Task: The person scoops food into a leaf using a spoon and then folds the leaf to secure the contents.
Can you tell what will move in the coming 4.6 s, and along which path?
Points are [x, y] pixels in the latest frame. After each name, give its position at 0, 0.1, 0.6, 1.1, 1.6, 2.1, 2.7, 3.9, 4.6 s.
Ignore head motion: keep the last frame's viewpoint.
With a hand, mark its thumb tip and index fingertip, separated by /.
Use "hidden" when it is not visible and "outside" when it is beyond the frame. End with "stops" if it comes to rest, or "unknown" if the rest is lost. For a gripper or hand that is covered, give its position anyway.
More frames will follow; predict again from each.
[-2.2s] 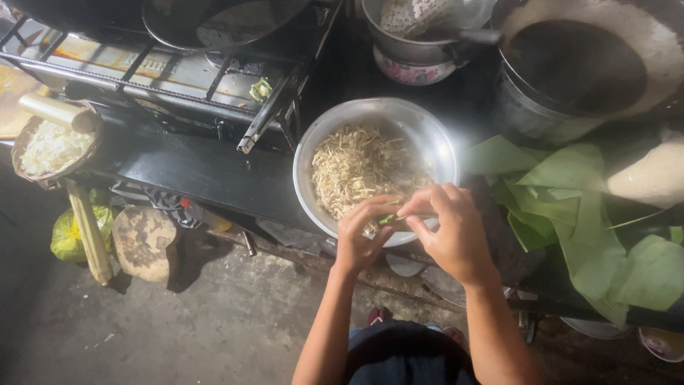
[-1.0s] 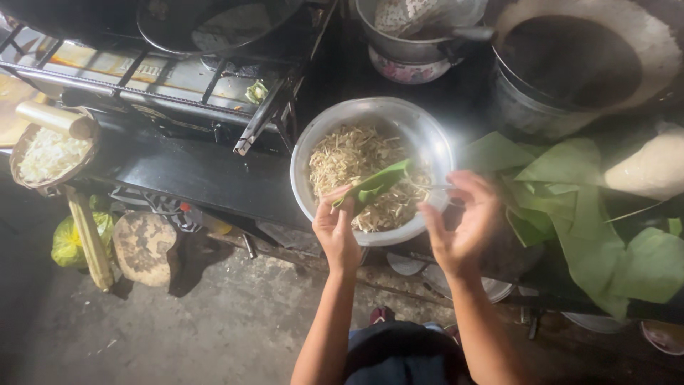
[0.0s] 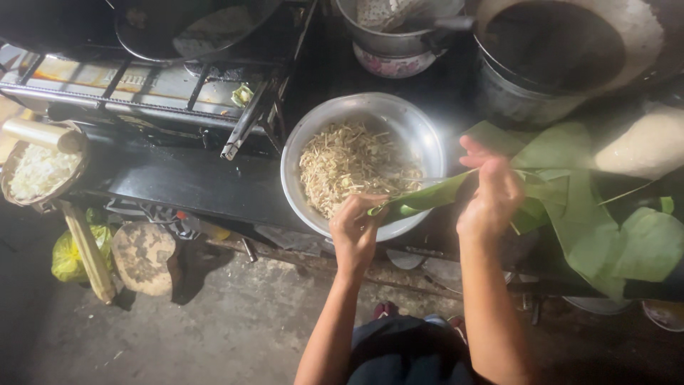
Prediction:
folded banana leaf parcel: [419, 199] [421, 198] [371, 177] [384, 182] [369, 203] [373, 202] [367, 201] [374, 203] [399, 205]
left hand: [383, 211]/[383, 201] [383, 210]/[385, 201] [339, 199]/[341, 195] [355, 204]/[357, 195] [363, 206]/[359, 192] [366, 208]/[345, 177] [363, 206]/[361, 191] [383, 213]/[361, 174] [386, 209]/[391, 170]
right hand: [493, 163]/[469, 158] [494, 164]/[470, 162] [433, 181]/[433, 165] [402, 206]/[401, 189] [382, 212]/[379, 187] [393, 202]/[382, 190] [394, 204]/[394, 195] [402, 205]/[412, 171] [412, 209]/[414, 191]

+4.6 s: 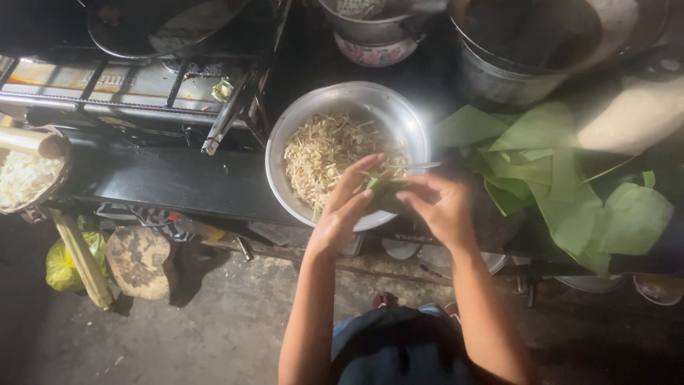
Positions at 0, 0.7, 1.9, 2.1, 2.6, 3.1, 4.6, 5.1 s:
folded banana leaf parcel: [385, 191] [392, 193] [523, 289] [590, 343] outside outside outside outside
left hand: [371, 196]/[374, 157] [382, 195]/[377, 167] [516, 290]/[514, 282] [589, 356]/[587, 341] outside outside outside outside
right hand: [398, 195]/[399, 177] [402, 199]/[405, 181] [532, 296]/[567, 293] [610, 353]/[651, 355] outside outside outside outside

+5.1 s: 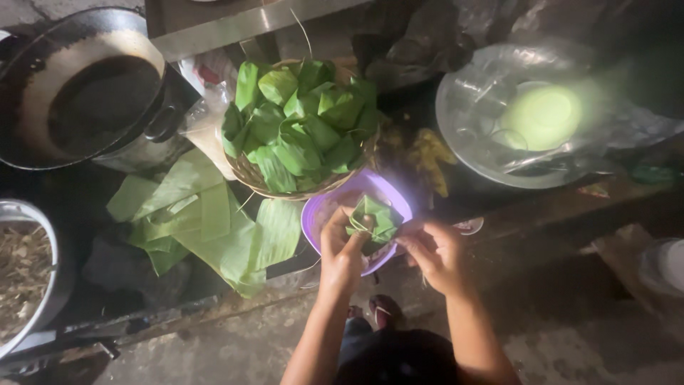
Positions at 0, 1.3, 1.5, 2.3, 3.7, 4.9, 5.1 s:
folded banana leaf parcel: [374, 221] [398, 259] [389, 249] [391, 239] [404, 224] [392, 222] [387, 223]
left hand: [367, 226]/[367, 220] [402, 273]/[410, 248] [393, 258]/[396, 244] [407, 240]/[405, 225] [389, 234]/[397, 210] [396, 216]/[395, 215] [396, 215]/[395, 208]
right hand: [401, 238]/[399, 234] [421, 243]/[421, 239] [408, 238]/[420, 235] [414, 225]/[428, 228] [413, 227]/[417, 221] [406, 235]/[411, 229] [405, 229]/[411, 224]

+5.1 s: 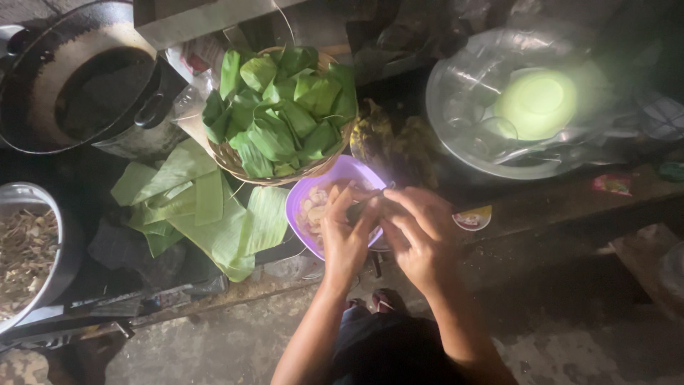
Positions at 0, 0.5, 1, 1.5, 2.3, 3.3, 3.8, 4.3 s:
folded banana leaf parcel: [366, 211] [376, 202] [374, 203] [377, 211] [375, 218] [377, 225] [375, 221] [369, 233]
left hand: [376, 203]/[375, 196] [379, 201]/[374, 196] [383, 199]/[378, 190] [389, 215]/[391, 190] [386, 212]/[381, 195] [379, 216]/[380, 201] [374, 208]/[373, 197] [371, 225]/[376, 207]
right hand: [383, 217]/[387, 212] [388, 211]/[395, 211] [394, 209]/[400, 202] [399, 218]/[405, 211] [391, 223]/[398, 213] [385, 232]/[386, 222] [381, 223]/[389, 217] [383, 231]/[378, 230]

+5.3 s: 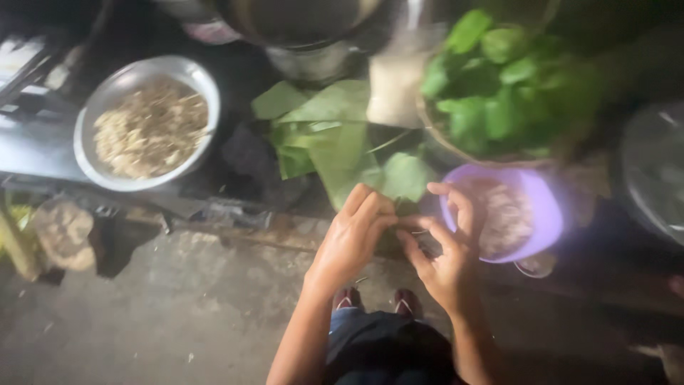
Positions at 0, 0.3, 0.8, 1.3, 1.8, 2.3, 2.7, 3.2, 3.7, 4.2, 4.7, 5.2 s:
folded banana leaf parcel: [395, 228] [339, 219] [292, 205] [283, 199] [266, 204] [263, 209] [265, 219] [259, 220] [260, 225] [254, 223] [259, 215] [260, 217]
left hand: [389, 220]/[391, 212] [337, 212]/[334, 203] [293, 195]/[288, 186] [282, 196]/[282, 192] [268, 194]/[261, 189] [267, 196]/[261, 193] [263, 207]/[262, 202] [255, 208]/[255, 208] [268, 222]/[261, 214] [261, 209]/[264, 210] [267, 203]/[264, 197] [267, 206]/[265, 200]
right hand: [402, 235]/[407, 222] [352, 221]/[352, 214] [310, 208]/[309, 201] [302, 205]/[299, 201] [291, 207]/[286, 198] [279, 212]/[277, 198] [282, 221]/[281, 220] [283, 216]/[279, 214] [280, 224]/[277, 224] [268, 220]/[274, 212] [279, 220]/[275, 215] [291, 218]/[283, 211]

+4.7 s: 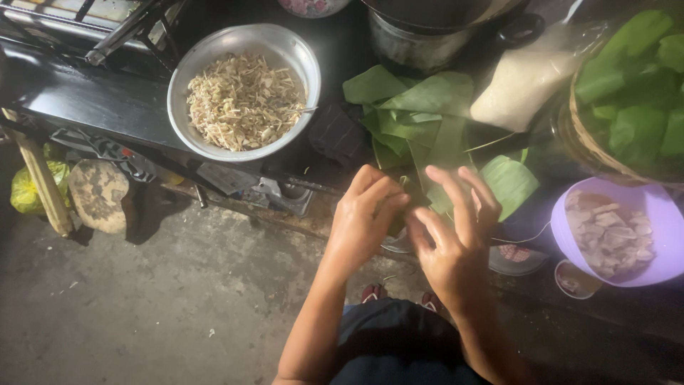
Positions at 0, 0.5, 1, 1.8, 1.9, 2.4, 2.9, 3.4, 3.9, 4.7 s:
folded banana leaf parcel: [400, 211] [399, 213] [398, 209] [538, 217] [577, 217] outside outside stops
left hand: [404, 198]/[400, 191] [407, 202]/[403, 195] [405, 197]/[401, 187] [546, 233]/[547, 195] [582, 234]/[595, 191] outside [676, 105]/outside outside [500, 160]/[497, 147] [367, 177]/[369, 167]
right hand: [411, 218]/[417, 213] [420, 217]/[421, 209] [417, 217]/[422, 213] [534, 245]/[566, 217] [569, 244]/[607, 213] outside outside outside outside [394, 181]/[407, 155]

